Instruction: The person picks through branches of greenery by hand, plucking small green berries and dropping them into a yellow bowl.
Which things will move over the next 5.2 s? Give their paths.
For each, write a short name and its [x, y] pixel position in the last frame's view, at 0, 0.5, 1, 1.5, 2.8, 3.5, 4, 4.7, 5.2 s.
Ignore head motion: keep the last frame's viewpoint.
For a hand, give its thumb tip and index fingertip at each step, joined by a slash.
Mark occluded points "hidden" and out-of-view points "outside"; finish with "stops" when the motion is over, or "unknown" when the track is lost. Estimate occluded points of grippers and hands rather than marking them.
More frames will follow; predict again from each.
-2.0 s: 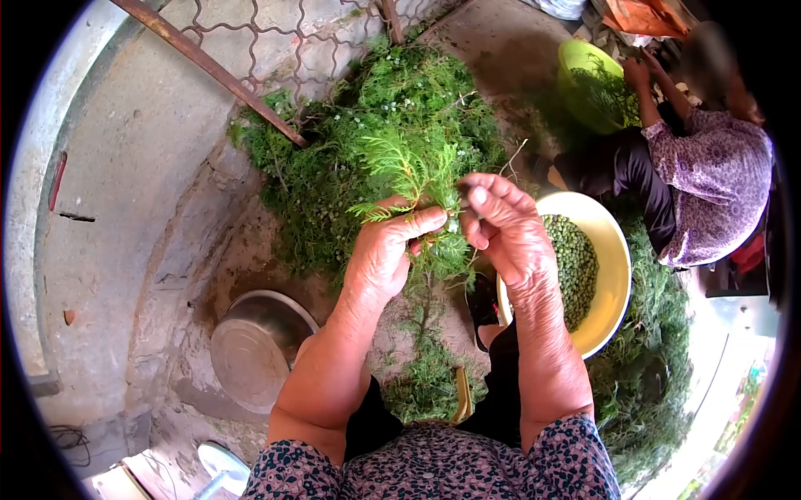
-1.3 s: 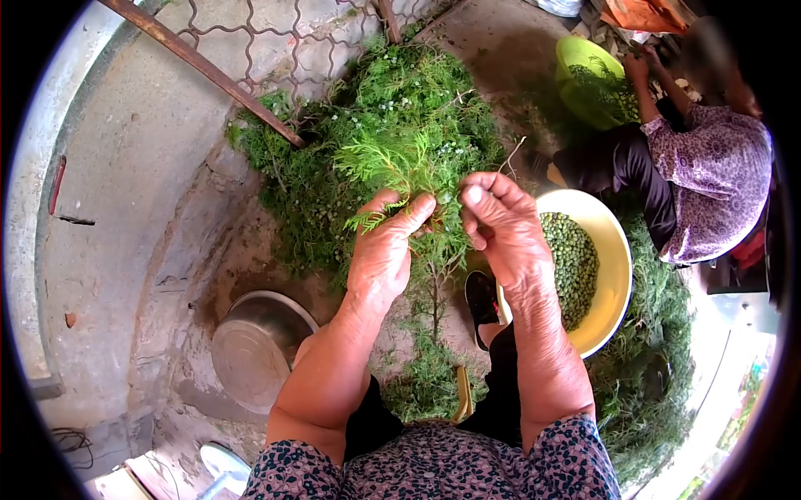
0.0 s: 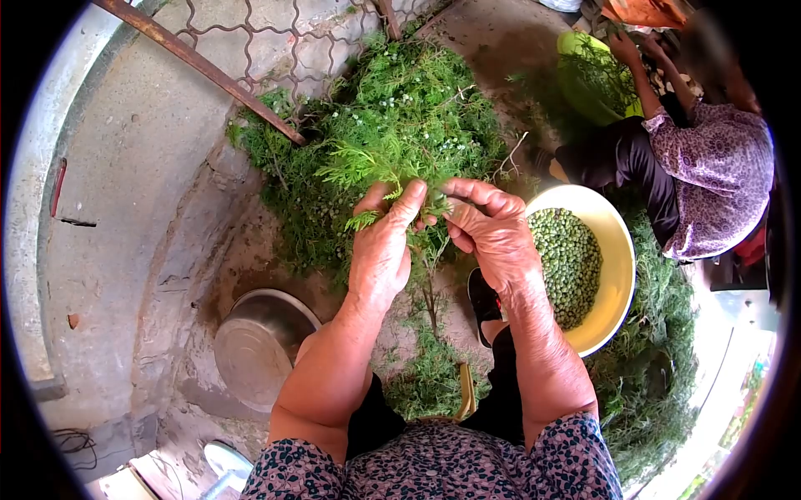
large forked cypress branch: [421, 219] [415, 221] [396, 249] [394, 258] [415, 187] [449, 171] [417, 180] [363, 169] [324, 174]
left hand: [416, 182]/[415, 184] [414, 190]/[420, 194] [315, 186]/[340, 210] [281, 194]/[304, 214] [257, 186]/[309, 160] [446, 224]/[443, 212] [427, 210]/[424, 201] [373, 177]/[378, 176] [333, 174]/[347, 171]
right hand: [448, 201]/[442, 184] [479, 181]/[469, 181] [612, 220]/[617, 210] [515, 210]/[507, 193] [480, 192]/[490, 210] [486, 184]/[488, 197] [527, 178]/[521, 183] [495, 199]/[495, 174] [419, 267]/[431, 222]

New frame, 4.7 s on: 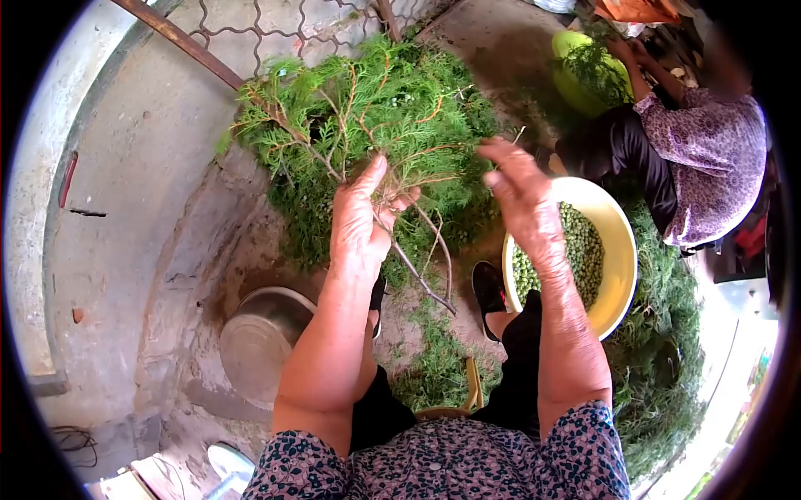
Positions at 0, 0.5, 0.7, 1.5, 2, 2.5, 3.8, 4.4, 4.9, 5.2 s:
large forked cypress branch: [369, 150] [334, 155] [320, 153] [383, 146] [478, 159] [488, 189] [490, 195] [489, 201] [619, 310] [681, 407]
left hand: [379, 156]/[383, 157] [342, 154]/[354, 154] [339, 152]/[346, 155] [393, 183]/[405, 163] [332, 181]/[332, 189] [336, 182]/[307, 158] [332, 186]/[328, 175] [310, 180]/[318, 183] [360, 183]/[365, 174] [438, 204]/[441, 199]
right hand: [491, 173]/[489, 150] [422, 237]/[433, 198] [411, 271]/[432, 207] [531, 274]/[520, 274] [579, 310]/[573, 305] [584, 363]/[585, 340] [580, 382]/[577, 369] [574, 388]/[570, 380] [627, 407]/[620, 407] [666, 452]/[662, 447]

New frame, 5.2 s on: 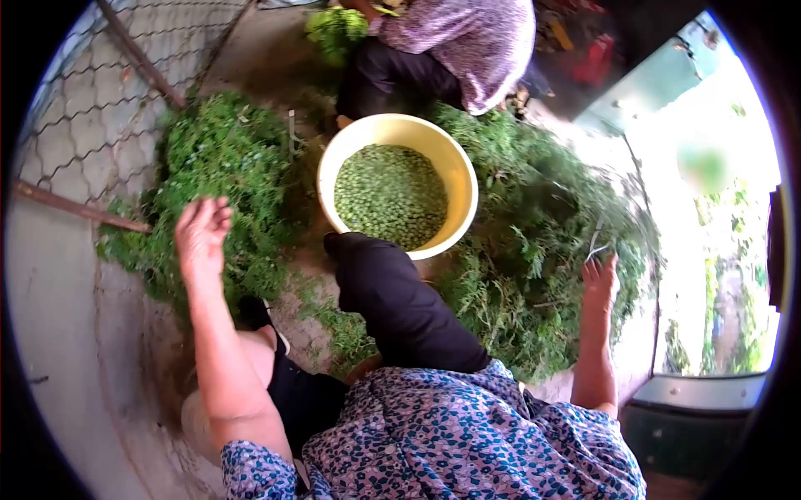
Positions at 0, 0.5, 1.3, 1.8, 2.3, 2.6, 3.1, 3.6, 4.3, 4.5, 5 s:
small thin twig with berries: hidden hidden hidden hidden hidden hidden hidden hidden [135, 239] [135, 231] [169, 200]
left hand: [208, 198]/[210, 195] [360, 216]/[366, 189] [201, 223]/[202, 215] [239, 229]/[239, 231] [224, 217]/[221, 214] [208, 226]/[207, 227] [196, 252]/[186, 234] [198, 241]/[190, 226] [137, 235]/[140, 232] [142, 228]/[144, 221] [179, 206]/[183, 212]
right hand: [607, 255]/[598, 255] [439, 233]/[432, 227] [260, 265]/[257, 264] [232, 268]/[233, 268] [214, 276]/[218, 267] [217, 270]/[218, 265] [223, 223]/[222, 211] [224, 192]/[231, 189] [168, 257]/[167, 253] [190, 239]/[182, 229] [175, 202]/[175, 196]

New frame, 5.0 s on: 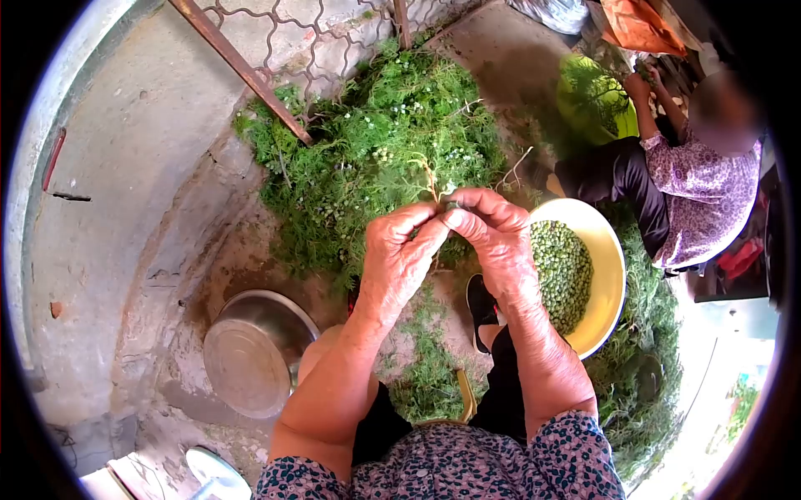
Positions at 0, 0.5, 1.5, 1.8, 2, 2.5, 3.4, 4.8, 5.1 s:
small thin twig with berries: [436, 197] [458, 211] [466, 211] [462, 218] [475, 225] [460, 217] hidden hidden hidden
left hand: [449, 219]/[444, 226] [468, 228]/[468, 232] [457, 204]/[465, 211] [462, 205]/[468, 217] [470, 215]/[474, 228] [463, 224]/[467, 223] [493, 385]/[498, 374] [482, 330]/[476, 326] [481, 328]/[476, 322]
right hand: [452, 215]/[447, 199] [487, 196]/[469, 190] [493, 194]/[478, 186] [476, 208]/[467, 200] [483, 212]/[474, 209] [573, 211]/[567, 194] [445, 241]/[441, 235] [369, 268]/[364, 259] [363, 286]/[364, 273]

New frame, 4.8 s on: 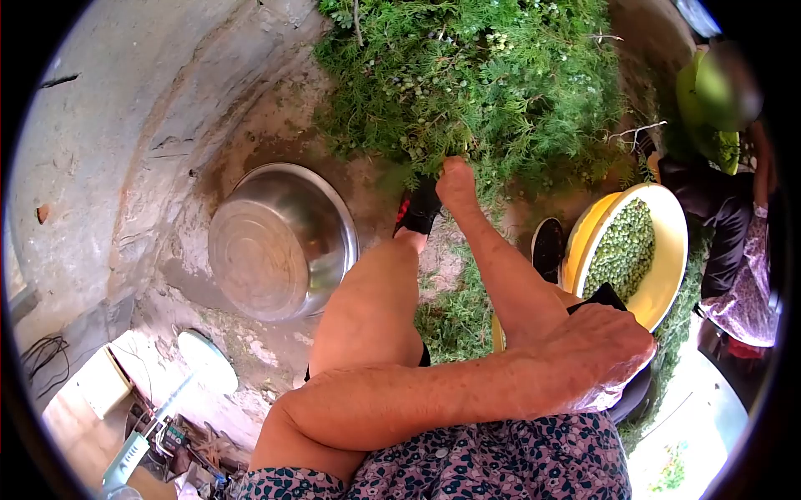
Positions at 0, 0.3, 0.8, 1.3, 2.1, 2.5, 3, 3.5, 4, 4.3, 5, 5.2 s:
leafy cypress sprig with berry clusters: [432, 131] [421, 147] [455, 137] [660, 135] [620, 159] [647, 176] [657, 201] [647, 189] [667, 220] [668, 224] [663, 220] [665, 227]
left hand: [624, 365]/[622, 360] [622, 360]/[622, 352] [644, 327]/[647, 317] [636, 128]/[651, 138] [688, 123]/[662, 118] [675, 202]/[668, 178] [695, 207]/[684, 187] [693, 180]/[672, 156] [682, 228]/[668, 203] [698, 218]/[682, 199] [708, 215]/[685, 187] [703, 226]/[687, 198]
right hand: [445, 173]/[442, 159] [430, 191]/[434, 174] [525, 162]/[519, 139] [687, 246]/[707, 227] [692, 235]/[702, 201] [710, 207]/[716, 186] [721, 214]/[713, 198] [744, 224]/[742, 211] [723, 234]/[722, 194] [717, 236]/[720, 193] [734, 208]/[723, 192] [738, 224]/[723, 199]

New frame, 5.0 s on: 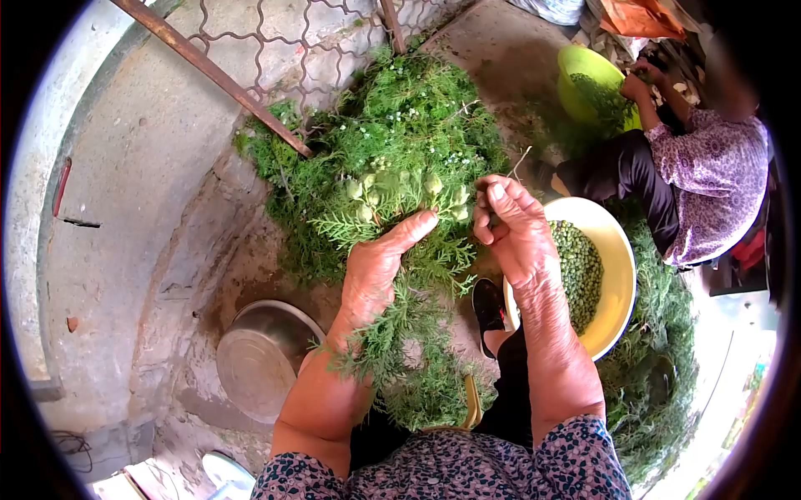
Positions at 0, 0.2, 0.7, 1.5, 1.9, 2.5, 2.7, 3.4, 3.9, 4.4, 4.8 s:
leafy cypress sprig with berry clusters: [407, 244] [416, 246] [422, 252] [412, 246] [413, 251] [409, 252] [404, 251] [411, 248] [409, 246] [429, 247] [428, 238]
left hand: [427, 220]/[428, 212] [438, 226]/[439, 216] [448, 228]/[442, 213] [426, 207]/[432, 205] [433, 217]/[433, 208] [432, 229]/[440, 225] [426, 212]/[434, 216] [435, 222]/[432, 215] [431, 209]/[427, 201] [462, 237]/[468, 251] [458, 221]/[451, 205]
right hand: [494, 187]/[483, 185] [473, 199]/[463, 194] [455, 207]/[456, 213] [482, 192]/[466, 187] [458, 211]/[460, 194] [457, 212]/[449, 208] [470, 199]/[460, 198] [443, 233]/[447, 226] [469, 215]/[471, 210] [489, 196]/[476, 196] [470, 214]/[463, 198]

